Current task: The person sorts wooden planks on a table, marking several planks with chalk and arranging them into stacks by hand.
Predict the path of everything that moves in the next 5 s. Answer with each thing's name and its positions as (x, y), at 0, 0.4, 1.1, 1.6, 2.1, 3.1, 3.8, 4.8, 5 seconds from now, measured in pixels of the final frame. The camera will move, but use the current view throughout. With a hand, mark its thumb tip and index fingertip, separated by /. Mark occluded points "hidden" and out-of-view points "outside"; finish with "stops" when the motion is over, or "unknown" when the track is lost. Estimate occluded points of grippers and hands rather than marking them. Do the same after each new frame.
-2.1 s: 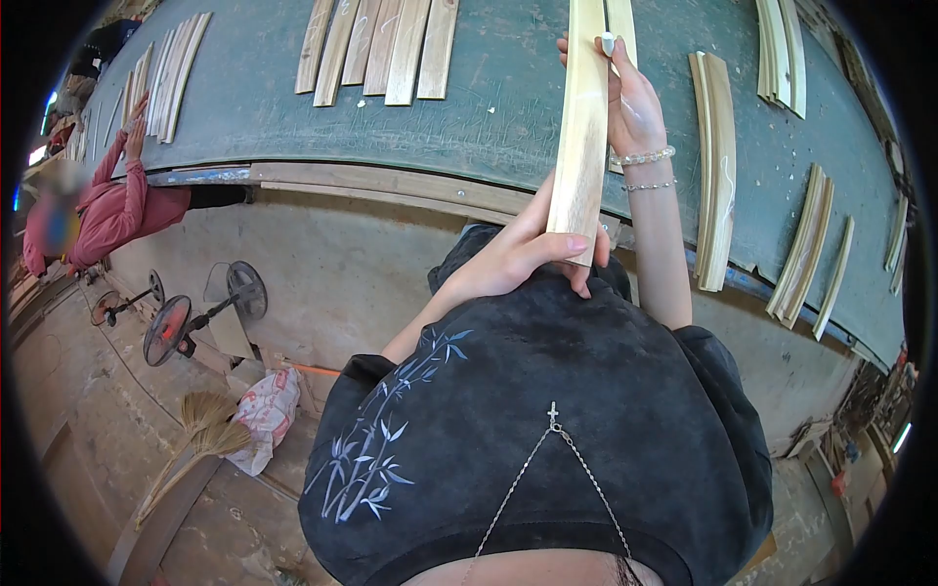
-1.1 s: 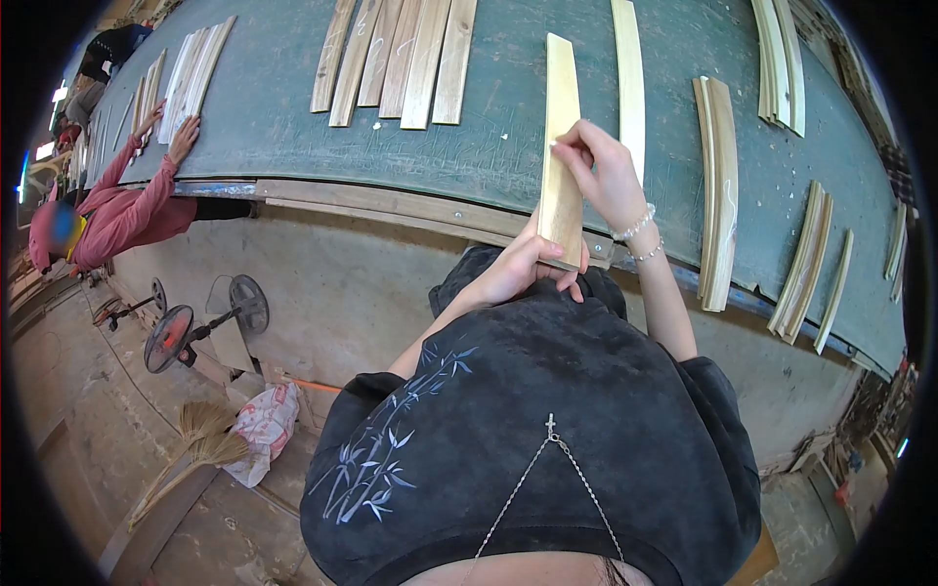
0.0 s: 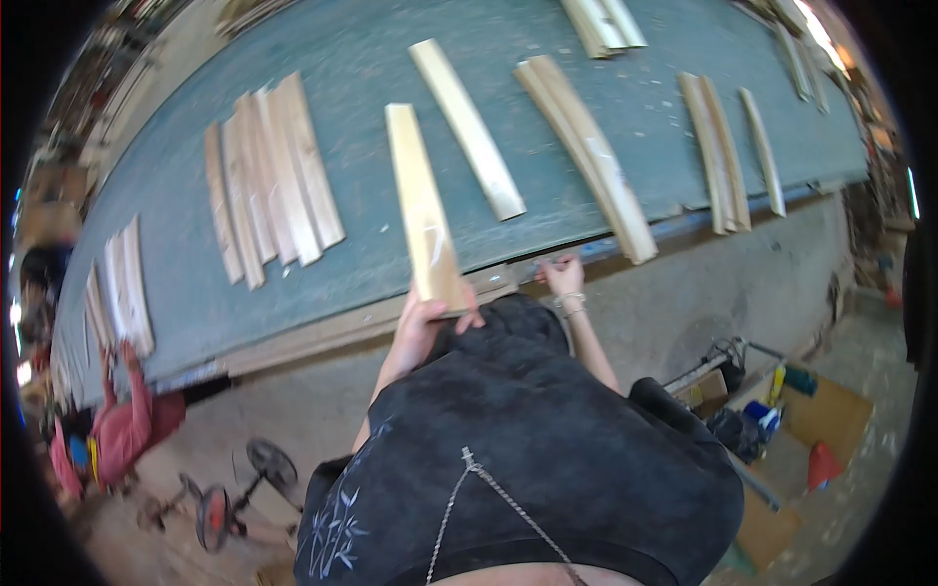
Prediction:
pale yellow plank: (418, 198) (548, 146) (702, 162) (700, 152) (700, 152) (700, 152) hidden hidden hidden
chalk-marked stack of brown planks: (591, 151) (591, 151) (591, 151) (591, 151) (591, 151) (591, 151) (591, 151) (369, 36) (362, 25)
chalk-marked stack of tan planks: (718, 151) (718, 151) (718, 151) (713, 135) (700, 152) (678, 160) (669, 143) (595, 147) (595, 147)
left hand: (443, 302)/(459, 268) (551, 314)/(544, 257) (660, 216)/(668, 180) (612, 192)/(612, 167) (613, 195)/(619, 175) (581, 197)/(584, 183) (522, 204)/(530, 188) (330, 215)/(296, 194) (326, 218)/(298, 187)
right hand: (542, 257)/(557, 259) (515, 212)/(523, 190) (682, 184)/(706, 182) (715, 183)/(739, 175) (701, 194)/(717, 188) (698, 149)/(683, 164) (669, 152)/(681, 165) (342, 20)/(366, 29) (344, 15)/(386, 9)

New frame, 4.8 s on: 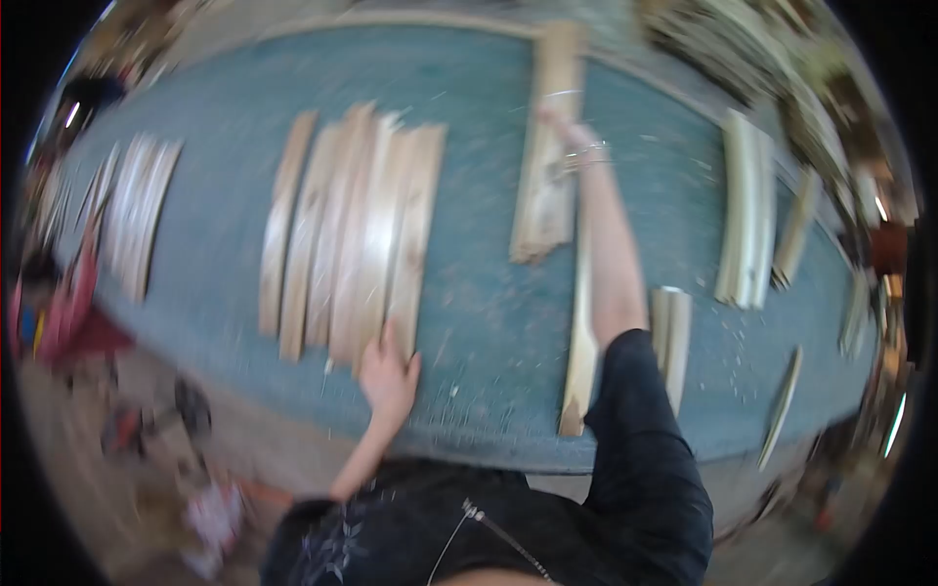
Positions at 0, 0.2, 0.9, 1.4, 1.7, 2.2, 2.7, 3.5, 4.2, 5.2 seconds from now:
pale cream plank: (582, 322) (582, 322) (582, 322) (582, 322) (582, 322) (582, 322) (596, 313) (536, 406) (446, 369) (436, 359)
chalk-marked stack of tan planks: (670, 337) (670, 337) (670, 337) (676, 419) (665, 426) (624, 420) stops
brown wooden plank: (415, 234) (415, 234) (401, 275) (410, 340) (413, 336) (408, 350) (377, 354) (434, 373) (446, 346) (429, 338)
left hand: (414, 359)/(389, 321) (410, 363)/(396, 318) (408, 399)/(409, 375) (406, 469)/(417, 442) (410, 464)/(416, 435) (385, 465)/(401, 449) (338, 461)/(380, 461) (408, 481)/(428, 480) (390, 455)/(392, 442) (345, 372)/(320, 358)
right hand: (540, 111)/(549, 130) (550, 114)/(586, 128) (688, 438)/(701, 427) (647, 430)/(678, 414) (637, 442)/(663, 429) (593, 443)/(632, 431) (558, 405)/(597, 398) (499, 463)/(484, 446) (410, 439)/(438, 428) (387, 436)/(429, 418)

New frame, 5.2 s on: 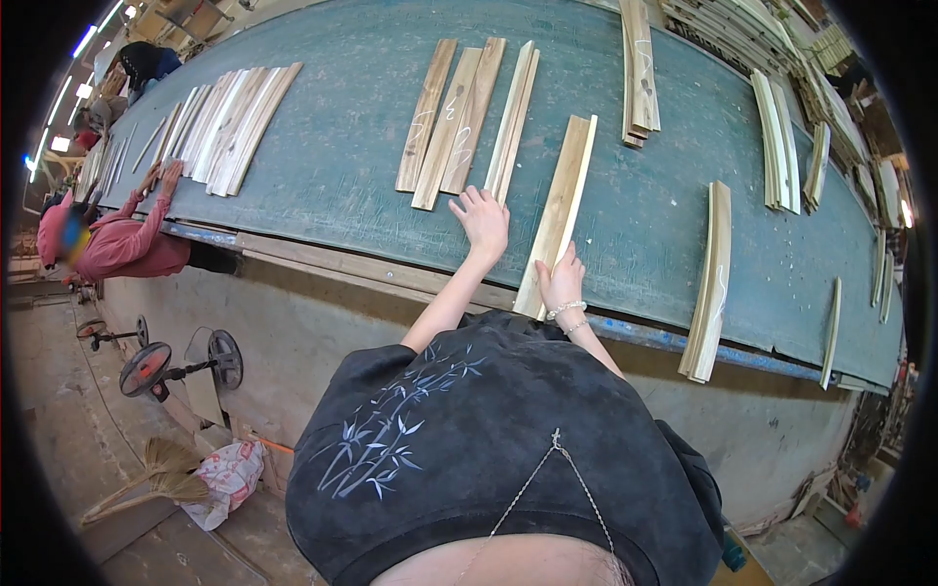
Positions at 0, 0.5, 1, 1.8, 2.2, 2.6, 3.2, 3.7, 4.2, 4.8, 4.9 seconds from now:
pale cream plank: (577, 198) (568, 188) (551, 198) (550, 185) (533, 176) (522, 173) stops
chalk-marked stack of tan planks: (712, 281) (712, 281) (712, 281) (712, 281) (712, 281) (712, 281) (713, 283) (717, 310) (723, 280) (841, 269) (848, 268)
brown wooden plank: (557, 205) (549, 191) (535, 197) (536, 183) hidden hidden hidden hidden hidden hidden hidden
pair of light wooden planks: (510, 125) (537, 177) (527, 183) (524, 183) (528, 144) (542, 126) (542, 126) hidden hidden hidden hidden
chalk-marked reddish plank: (473, 116) (473, 116) (473, 116) (477, 107) (461, 135) (495, 153) (679, 264) (689, 289) (700, 255) hidden hidden
left hand: (500, 208)/(478, 195) (515, 274)/(499, 260) (499, 276)/(483, 267) (463, 184)/(437, 153) (423, 167)/(462, 173) (464, 205)/(492, 223) (655, 332)/(637, 334) (703, 355)/(681, 341) (738, 294)/(720, 251) (847, 272)/(839, 248) (848, 275)/(840, 256)
right hand: (537, 264)/(575, 243) (521, 267)/(564, 234) (513, 262)/(553, 216) (515, 201)/(516, 216) (483, 207)/(531, 208) (618, 253)/(656, 245) (704, 296)/(722, 291) (716, 297)/(701, 293) (728, 303)/(729, 299) (837, 289)/(827, 277) (844, 279)/(835, 272)

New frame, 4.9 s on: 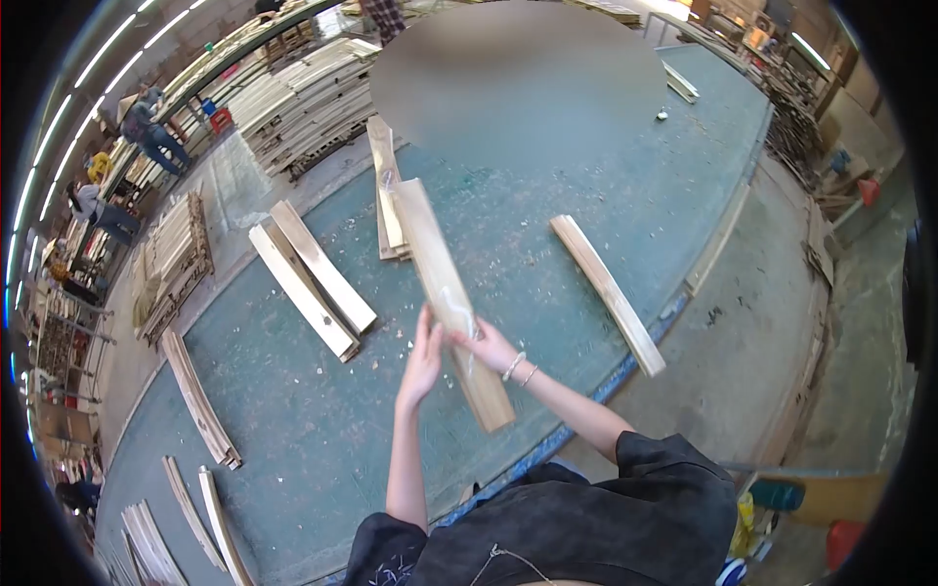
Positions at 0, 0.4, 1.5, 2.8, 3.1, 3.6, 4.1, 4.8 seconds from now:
chalk-marked stack of tan planks: (451, 300) (434, 162) (408, 164) stops
small stack of pale and brown planks: (610, 293) (610, 293) (608, 289) outside outside outside stops
left hand: (439, 331)/(423, 312) (484, 420)/(478, 408) (476, 456)/(473, 442) unknown
right hand: (450, 334)/(456, 317) (425, 169)/(439, 171) (594, 293)/(611, 272) outside outside (180, 585)/(177, 574) (195, 581)/(192, 575) outside

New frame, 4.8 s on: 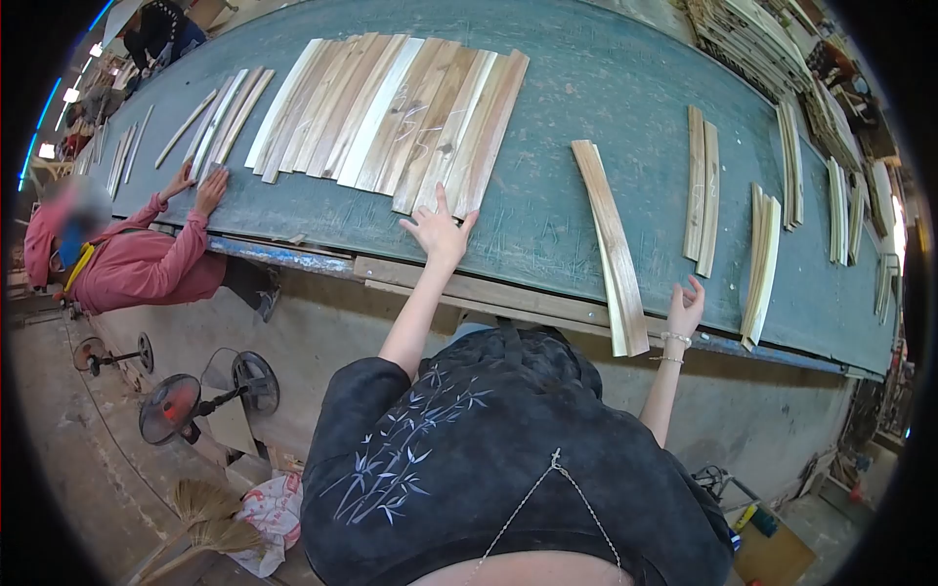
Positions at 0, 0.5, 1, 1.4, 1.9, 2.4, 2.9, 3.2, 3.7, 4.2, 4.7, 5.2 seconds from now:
chalk-marked brown plank: (695, 182) (695, 182) (695, 182) (695, 182) (695, 182) (695, 182) (695, 182) (695, 182) (695, 182) (698, 178) (713, 179) (668, 192)
pair of chalk-marked brown planks: (415, 117) (415, 117) (415, 117) (415, 117) (415, 117) (415, 117) (457, 131) (437, 133) (446, 144) (597, 150) (676, 190) (668, 188)
tan wooden plank: hidden hidden hidden (485, 110) (488, 91) (485, 99) (493, 103) stops
pale plank with a dark knot: (456, 132) (456, 132) (456, 132) (456, 132) (456, 132) (465, 114) (473, 106) stops
left hand: (474, 214)/(436, 184) (475, 207)/(435, 186) (461, 211)/(422, 198) (454, 201)/(412, 192) (425, 182)/(406, 160) (385, 187)/(379, 176) (391, 174)/(373, 153) (391, 194)/(399, 183) (451, 170)/(453, 177) (628, 179)/(625, 180) (689, 231)/(680, 222) (679, 230)/(665, 214)
right hand: (676, 285)/(689, 277) (660, 263)/(672, 253) (597, 230)/(596, 224) (483, 196)/(495, 195) (469, 189)/(480, 190) (410, 185)/(424, 181) (414, 163)/(420, 173) (399, 161)/(415, 171) (507, 182)/(506, 189) (688, 244)/(707, 229) (703, 252)/(709, 236) (702, 251)/(711, 246)

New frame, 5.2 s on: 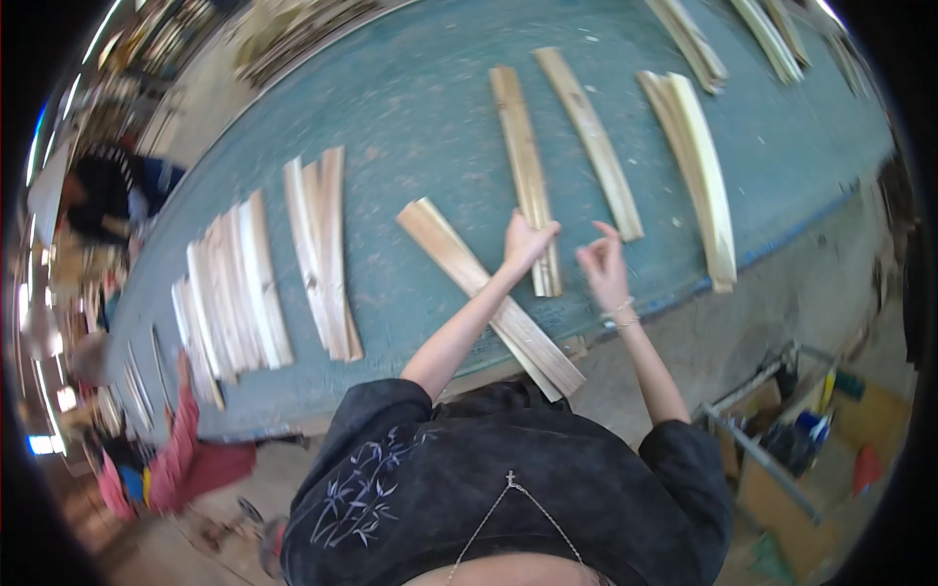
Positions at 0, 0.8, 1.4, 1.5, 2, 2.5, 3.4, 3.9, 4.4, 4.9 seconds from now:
pair of chalk-marked brown planks: (523, 179) (410, 67) (391, 90) stops
pinkish brown plank: (334, 249) (338, 242) (333, 243) (330, 248) (292, 274) (303, 322) (312, 318) (314, 332) (267, 354) (292, 330)
tan wooden plank: (317, 220) (317, 220) (317, 220) (317, 220) (339, 259) (345, 232) (332, 318) (346, 319) (353, 333) (359, 318)
pale plank with a dark knot: (306, 252) (306, 252) (306, 252) (306, 252) (306, 252) (306, 252) (330, 300) (338, 314) (297, 320) (317, 310)
left hand: (555, 226)/(534, 214) (346, 323)/(307, 318) (333, 331)/(314, 321) (330, 331)/(334, 324) (303, 362)/(319, 352) (293, 387)/(320, 386) (328, 399)/(337, 389) (323, 403)/(327, 389) (273, 450)/(262, 432) (299, 426)/(290, 413)
right hand: (582, 250)/(597, 227) (392, 64)/(405, 77) (414, 157)/(419, 138) (403, 239)/(407, 221) (341, 350)/(334, 305) (347, 329)/(330, 291) (330, 420)/(330, 369) (323, 403)/(333, 376) (311, 399)/(323, 394) (323, 401)/(339, 389)

